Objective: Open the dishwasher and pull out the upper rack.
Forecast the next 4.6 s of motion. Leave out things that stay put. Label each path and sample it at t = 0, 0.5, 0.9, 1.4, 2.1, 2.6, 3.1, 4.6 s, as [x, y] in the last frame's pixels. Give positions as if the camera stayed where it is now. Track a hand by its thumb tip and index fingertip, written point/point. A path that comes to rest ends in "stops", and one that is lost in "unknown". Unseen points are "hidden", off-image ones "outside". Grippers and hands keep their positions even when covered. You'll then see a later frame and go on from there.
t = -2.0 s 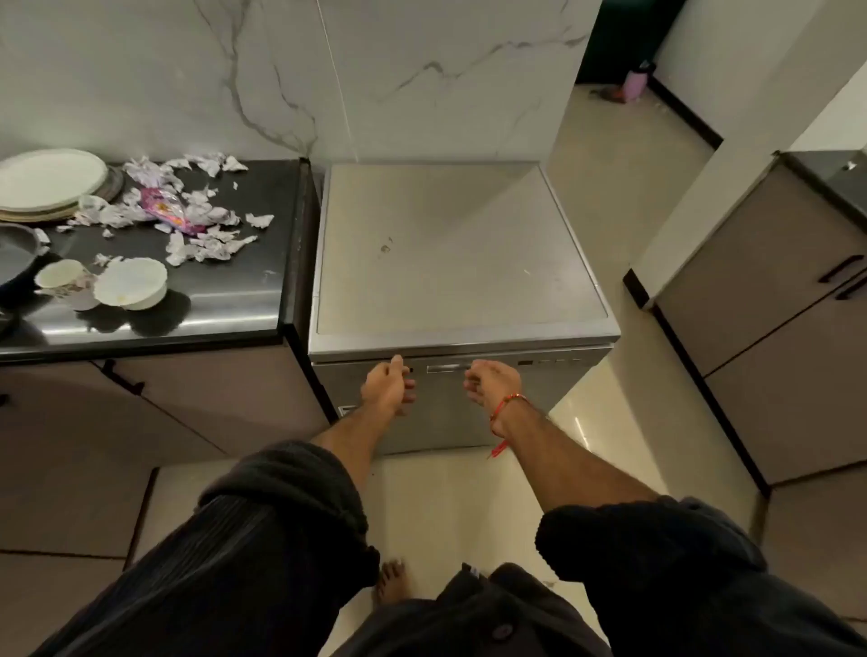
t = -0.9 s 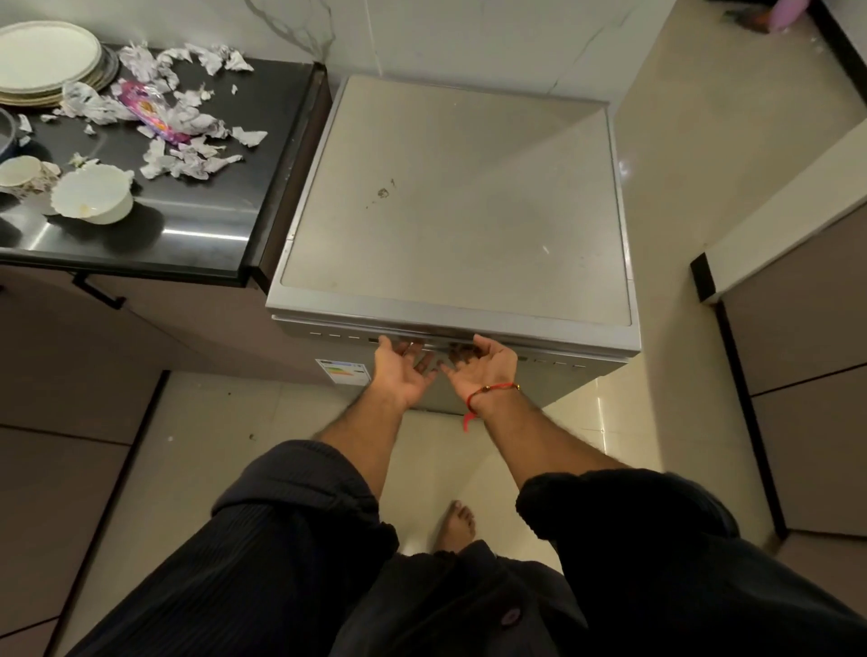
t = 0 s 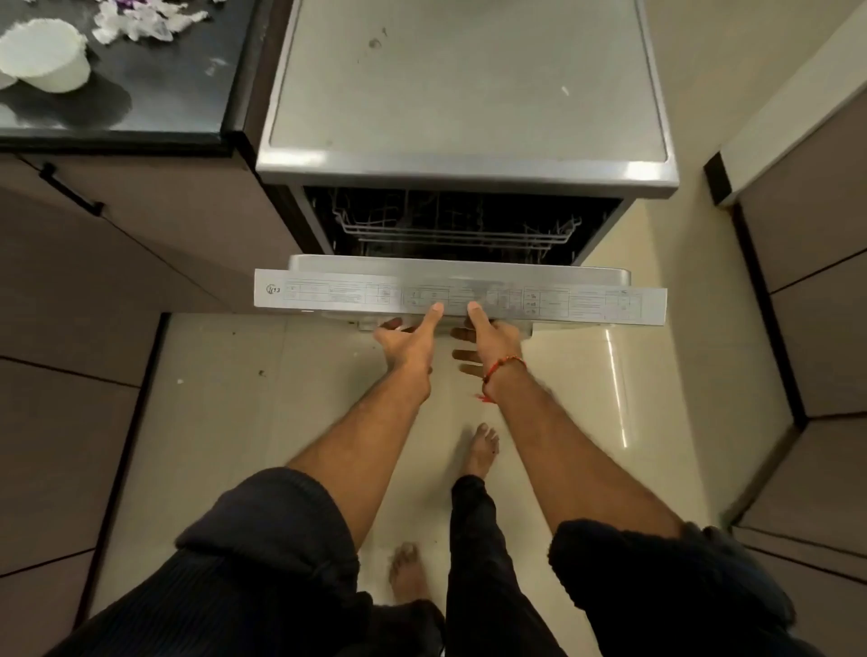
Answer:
silver dishwasher door: [461, 293] [456, 321] [453, 364] [442, 411] [441, 427] [443, 417] [442, 410] [442, 410]
left hand: [440, 302]/[405, 324] [400, 390]/[394, 320] [411, 423]/[389, 386] [399, 534]/[387, 491] [404, 559]/[401, 521] [407, 553]/[402, 515] [407, 515]/[403, 470] [415, 238]/[421, 242]
right hand: [466, 306]/[460, 321] [490, 407]/[469, 344] [486, 431]/[464, 383] [479, 534]/[462, 486] [466, 571]/[450, 522] [463, 563]/[449, 520] [455, 504]/[460, 471] [490, 241]/[494, 242]

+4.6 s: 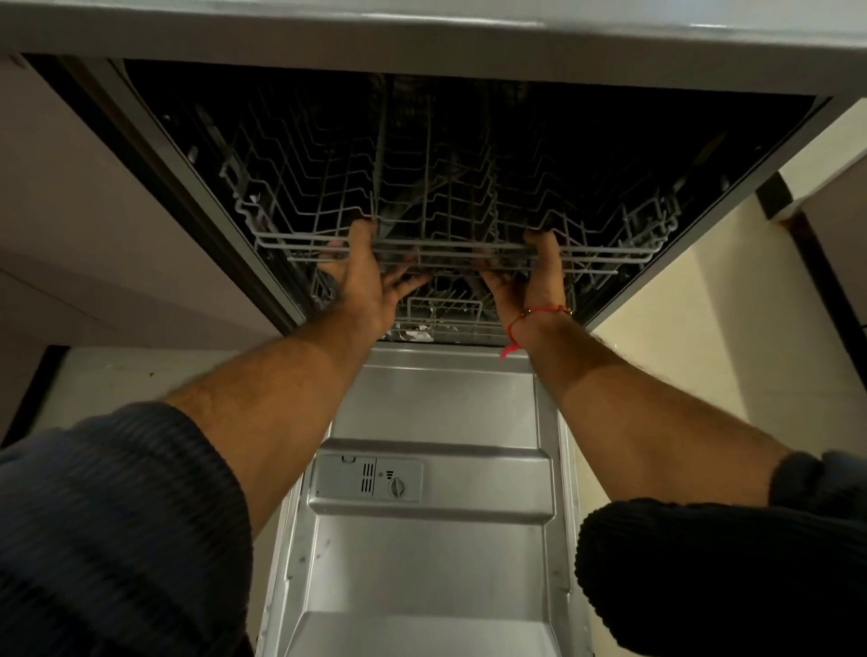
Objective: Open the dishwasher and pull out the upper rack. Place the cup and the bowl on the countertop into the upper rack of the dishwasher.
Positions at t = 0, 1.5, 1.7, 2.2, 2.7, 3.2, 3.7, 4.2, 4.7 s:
grey wire upper dishwasher rack: [447, 190] [444, 383] [449, 408] [444, 444] [451, 437] stops
left hand: [384, 228]/[397, 239] [357, 559]/[338, 539] [351, 613]/[331, 586] outside/[305, 628] outside unknown
right hand: [514, 235]/[518, 241] [552, 597]/[553, 527] [557, 646]/[569, 569] outside/[569, 630] outside unknown

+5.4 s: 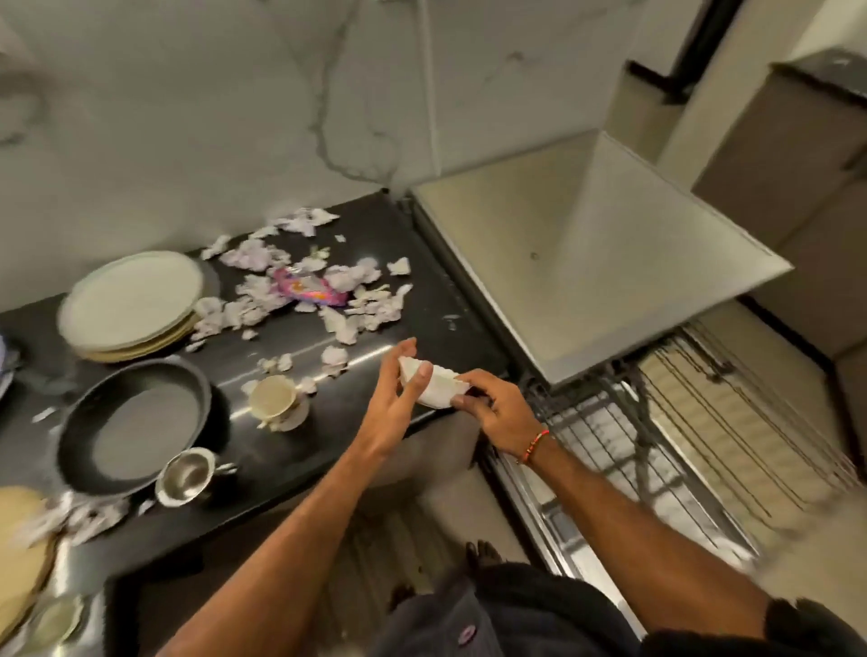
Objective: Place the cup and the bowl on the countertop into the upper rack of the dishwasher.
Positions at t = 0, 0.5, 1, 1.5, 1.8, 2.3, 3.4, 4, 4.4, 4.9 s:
small white bowl: [433, 383] [637, 419] [754, 460] [768, 452] [759, 451] [754, 444] stops
small white patterned teacup: [278, 404] [278, 404] hidden hidden hidden hidden [335, 380] [652, 407] [683, 497] [667, 483]
left hand: [431, 366]/[414, 344] [654, 387]/[631, 406] [765, 429]/[747, 421] [746, 418]/[741, 419] [733, 407]/[731, 407] [690, 384]/[701, 368] [352, 374]/[318, 361] [642, 366]/[641, 420] [657, 449]/[643, 456] [634, 442]/[632, 443]
right hand: [456, 401]/[452, 388] [638, 440]/[685, 398] [785, 459]/[791, 458] [770, 462]/[795, 464] [755, 464]/[773, 457] [711, 399]/[704, 393] [390, 393]/[382, 348] [640, 416]/[663, 381] [670, 500]/[698, 489] [655, 490]/[678, 478]

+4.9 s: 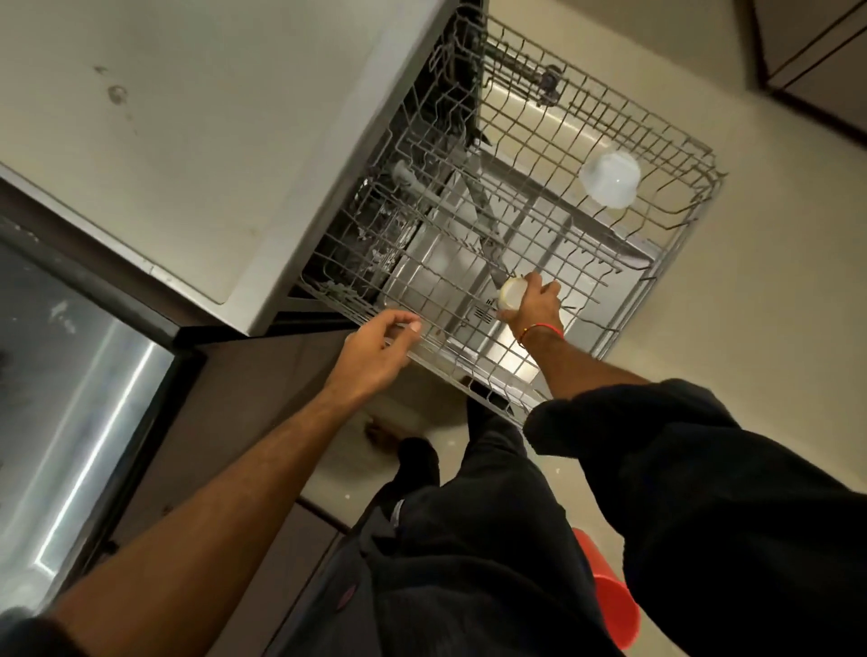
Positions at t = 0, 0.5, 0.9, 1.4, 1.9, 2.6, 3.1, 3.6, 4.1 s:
small white patterned teacup: [515, 295] [506, 291] [498, 287] stops
small steel cup with handle: outside outside outside outside outside [428, 295] [428, 250] [428, 238] [425, 242]
left hand: [414, 325]/[419, 320] [256, 401]/[260, 379] outside outside outside [388, 264]/[396, 286] [390, 248]/[392, 262] [384, 269]/[389, 284] [372, 284]/[382, 295]
right hand: [501, 314]/[526, 281] [464, 316]/[459, 289] [71, 514]/[29, 525] outside outside [435, 325]/[439, 264] [457, 262]/[417, 226] [444, 260]/[419, 218] [453, 271]/[418, 222]

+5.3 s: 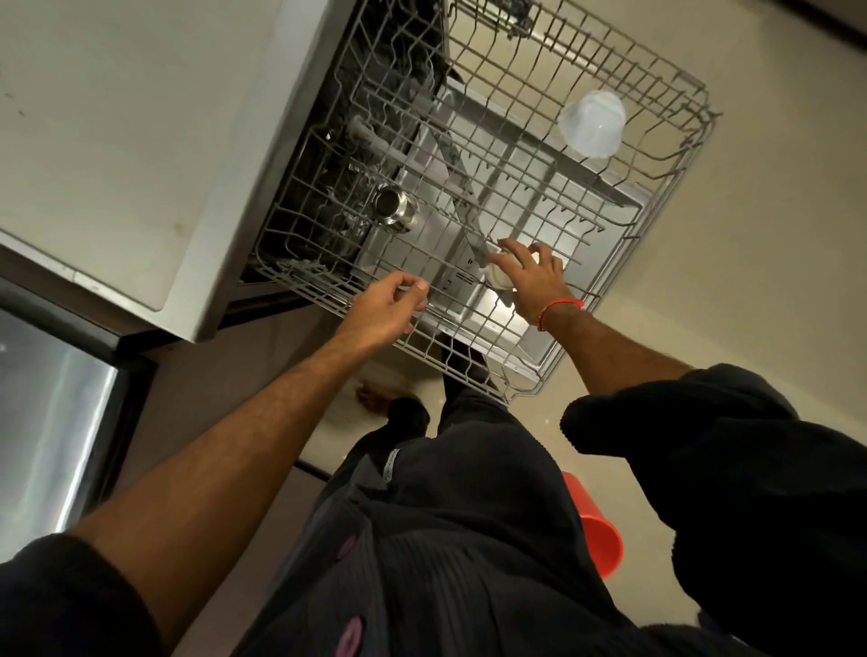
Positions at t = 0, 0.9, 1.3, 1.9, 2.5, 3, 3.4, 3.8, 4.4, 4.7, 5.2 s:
small clear glass: outside outside outside outside outside [221, 387] [434, 236] [431, 231] [438, 230] [434, 228] [430, 231]
left hand: [422, 282]/[423, 283] [121, 439]/[118, 422] outside outside outside [152, 363]/[231, 388] [347, 281]/[346, 267] [357, 279]/[353, 262] [336, 303]/[335, 286] [316, 319]/[317, 303] [286, 341]/[294, 319]
right hand: [516, 299]/[492, 259] [192, 401]/[137, 393] outside outside outside [170, 485]/[145, 400] [411, 264]/[423, 212] [435, 256]/[428, 209] [447, 263]/[432, 212] [438, 258]/[435, 209] [430, 239]/[430, 200]

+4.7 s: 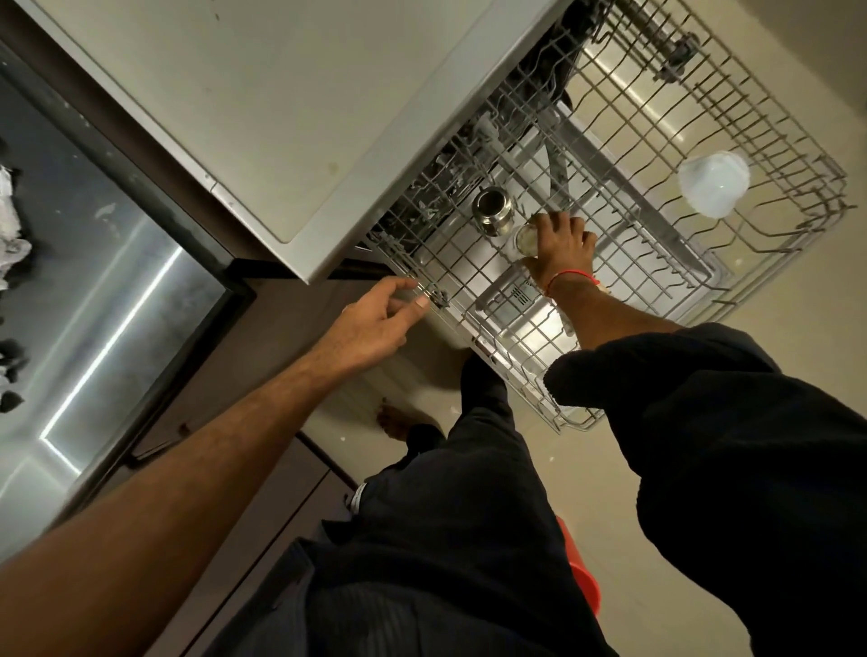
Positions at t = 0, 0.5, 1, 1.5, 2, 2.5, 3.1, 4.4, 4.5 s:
cream mug with red floral pattern: outside outside outside outside outside outside [346, 482] [540, 367] [532, 369]
left hand: [426, 295]/[421, 280] [399, 308]/[405, 289] [85, 470]/[35, 437] outside outside outside [316, 432]/[350, 470] [454, 353]/[456, 343] [428, 360]/[431, 342]
right hand: [524, 270]/[535, 222] [534, 249]/[547, 211] [111, 435]/[89, 417] outside outside outside [302, 577]/[284, 498] [543, 386]/[532, 317] [532, 370]/[513, 309]

